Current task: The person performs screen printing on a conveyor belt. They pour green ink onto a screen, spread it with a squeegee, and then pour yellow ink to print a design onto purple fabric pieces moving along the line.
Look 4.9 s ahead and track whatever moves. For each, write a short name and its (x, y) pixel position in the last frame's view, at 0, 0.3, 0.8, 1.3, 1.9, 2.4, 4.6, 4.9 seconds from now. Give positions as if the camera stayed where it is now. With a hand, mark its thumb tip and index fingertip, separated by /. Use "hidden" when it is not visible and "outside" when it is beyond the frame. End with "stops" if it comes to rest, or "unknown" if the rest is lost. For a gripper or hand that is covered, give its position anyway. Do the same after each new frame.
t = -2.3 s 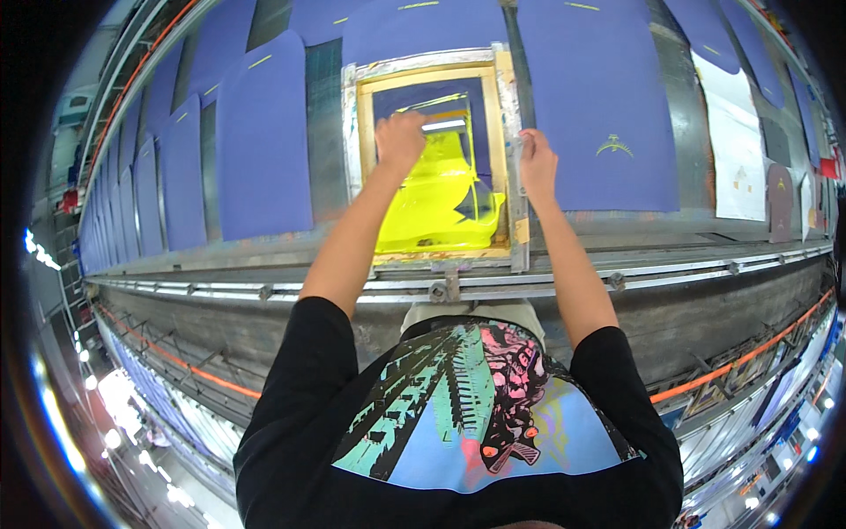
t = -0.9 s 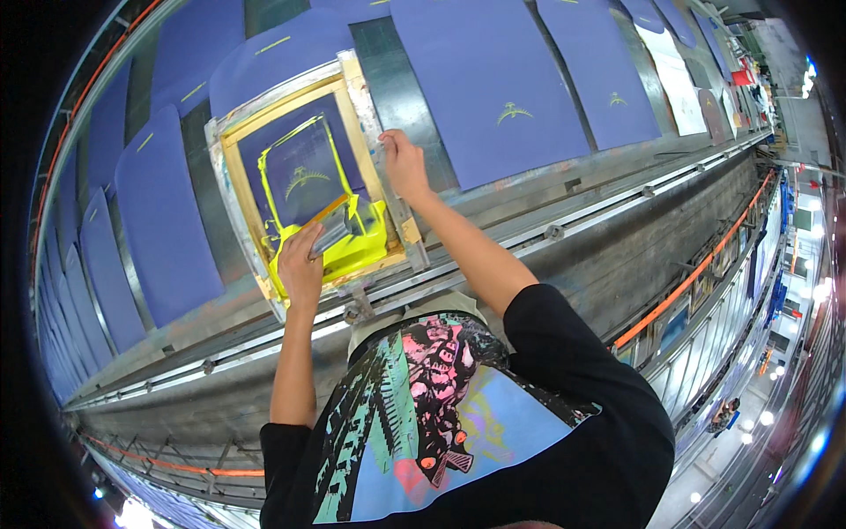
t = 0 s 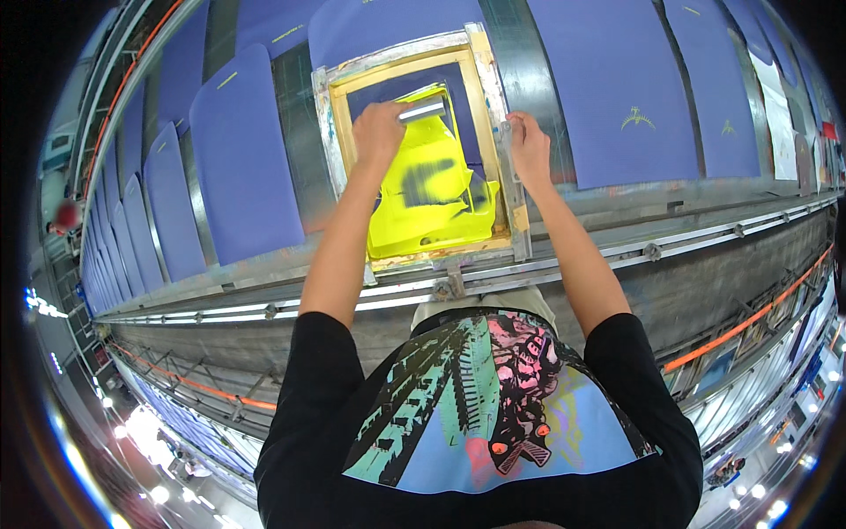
wood and metal screen printing frame: (420, 153) (421, 148) (420, 153) (415, 152) (403, 151) (411, 153) (274, 192) (262, 198)
metal-handled squeegee: (412, 111) (423, 184) (414, 115) (428, 205) (418, 204) (409, 238) (294, 237) (276, 243)
left hand: (394, 122)/(408, 106) (409, 189)/(426, 175) (398, 125)/(413, 112) (418, 223)/(430, 199) (404, 236)/(421, 205) (391, 260)/(407, 236) (285, 252)/(290, 231) (270, 257)/(275, 238)
right hand: (517, 119)/(513, 115) (519, 119)/(516, 115) (516, 119)/(513, 115) (514, 106)/(508, 101) (501, 122)/(496, 116) (502, 119)/(498, 115) (340, 139)/(340, 134) (326, 159)/(326, 153)

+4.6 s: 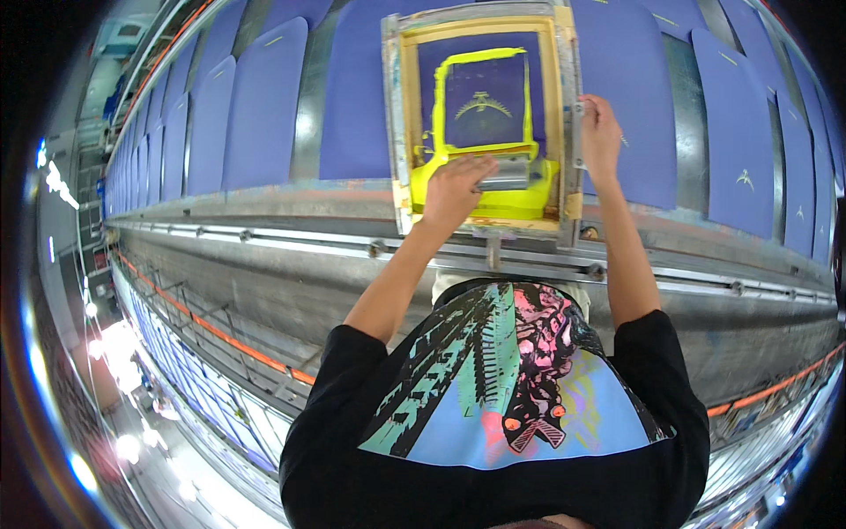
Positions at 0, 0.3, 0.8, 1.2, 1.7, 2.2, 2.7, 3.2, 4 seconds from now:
wood and metal screen printing frame: (484, 119) (454, 122) (474, 117) (466, 119) (467, 132) (470, 125) (412, 127) stops
metal-handled squeegee: (494, 172) (457, 173) (451, 150) (455, 83) (467, 91) (471, 146) (419, 178) (404, 183) (422, 101)
left hand: (472, 185)/(494, 163) (439, 187)/(459, 167) (426, 165)/(449, 152) (439, 86)/(452, 77) (449, 100)/(462, 90) (455, 147)/(477, 141) (404, 194)/(421, 170) (390, 198)/(406, 178) (402, 104)/(420, 97)
right hand: (590, 103)/(585, 98) (551, 113)/(550, 109) (560, 108)/(558, 104) (556, 111)/(552, 107) (566, 120)/(563, 117) (566, 116)/(562, 114) (513, 96)/(511, 93) (509, 114)/(508, 111) (509, 118)/(508, 115)

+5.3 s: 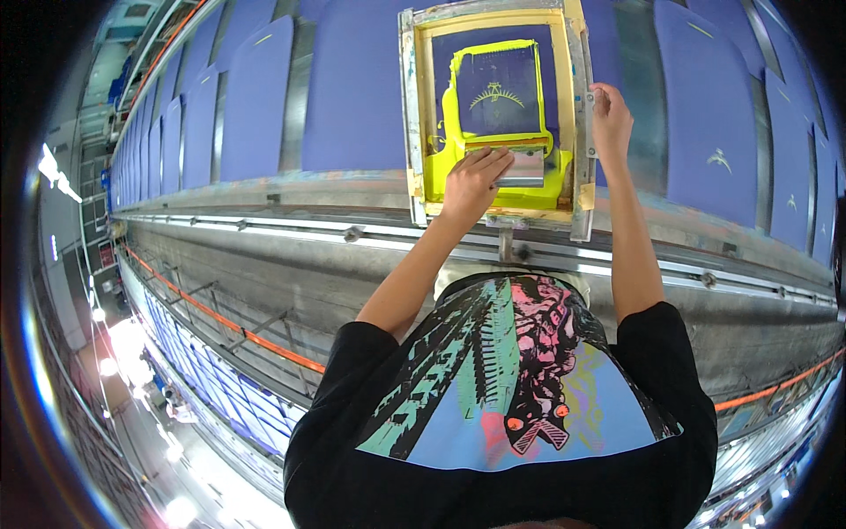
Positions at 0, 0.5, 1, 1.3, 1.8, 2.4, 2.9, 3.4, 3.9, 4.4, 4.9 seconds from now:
wood and metal screen printing frame: (497, 114) (364, 121) (371, 114) (368, 121) (367, 120) (371, 117) (273, 130) (257, 141) (263, 143) (260, 135) (256, 142)
metal-handled squeegee: (506, 165) (357, 169) (364, 128) (371, 80) (364, 90) (364, 152) (275, 167) (249, 178) (260, 130) (254, 153) (258, 107)
left hand: (493, 177)/(512, 156) (349, 182)/(359, 162) (352, 139)/(363, 127) (356, 85)/(366, 74) (351, 102)/(359, 95) (355, 152)/(365, 147) (274, 179)/(277, 162) (247, 191)/(249, 176) (252, 139)/(260, 130) (247, 157)/(252, 148) (252, 114)/(260, 104)
right hand: (597, 92)/(592, 88) (446, 97)/(444, 95) (452, 100)/(452, 96) (448, 100)/(448, 97) (450, 101)/(449, 97) (453, 94)/(451, 92) (320, 104)/(322, 100) (291, 118)/(293, 116) (299, 119)/(301, 117) (295, 119)/(297, 117) (292, 121)/(293, 118)

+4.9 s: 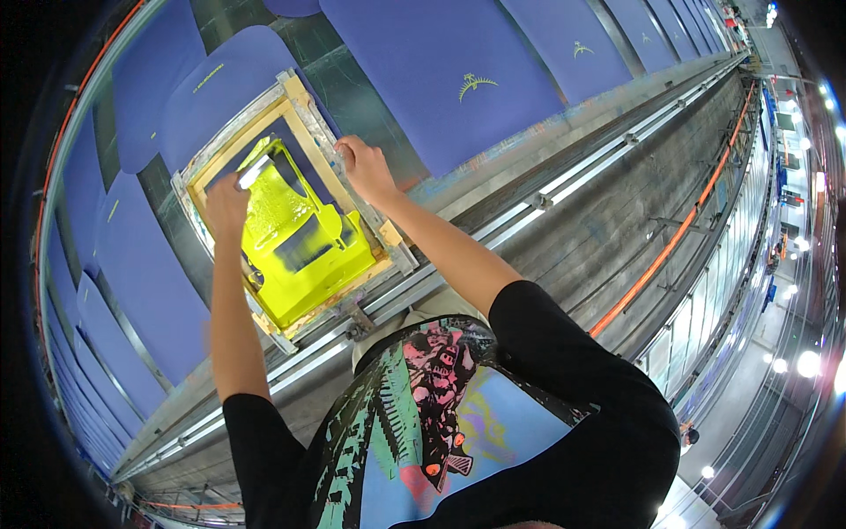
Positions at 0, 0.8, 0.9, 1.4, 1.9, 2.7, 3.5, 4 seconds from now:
wood and metal screen printing frame: (288, 212) (263, 238) (264, 237) (273, 236) (273, 239) (273, 237) (204, 286) (179, 311)
metal-handled squeegee: (246, 176) (300, 273) (299, 277) (301, 301) (242, 202) (242, 186) (235, 322) (203, 352)
left hand: (240, 190)/(245, 171) (300, 294)/(299, 267) (296, 296)/(297, 269) (303, 321)/(301, 294) (241, 223)/(241, 203) (237, 203)/(237, 187) (235, 337)/(232, 317) (207, 365)/(202, 350)
right hand: (346, 148)/(341, 146) (327, 160)/(323, 158) (330, 167)/(326, 165) (336, 172)/(332, 171) (334, 175)/(332, 173) (335, 176)/(333, 174) (243, 223)/(241, 220) (210, 262)/(210, 258)

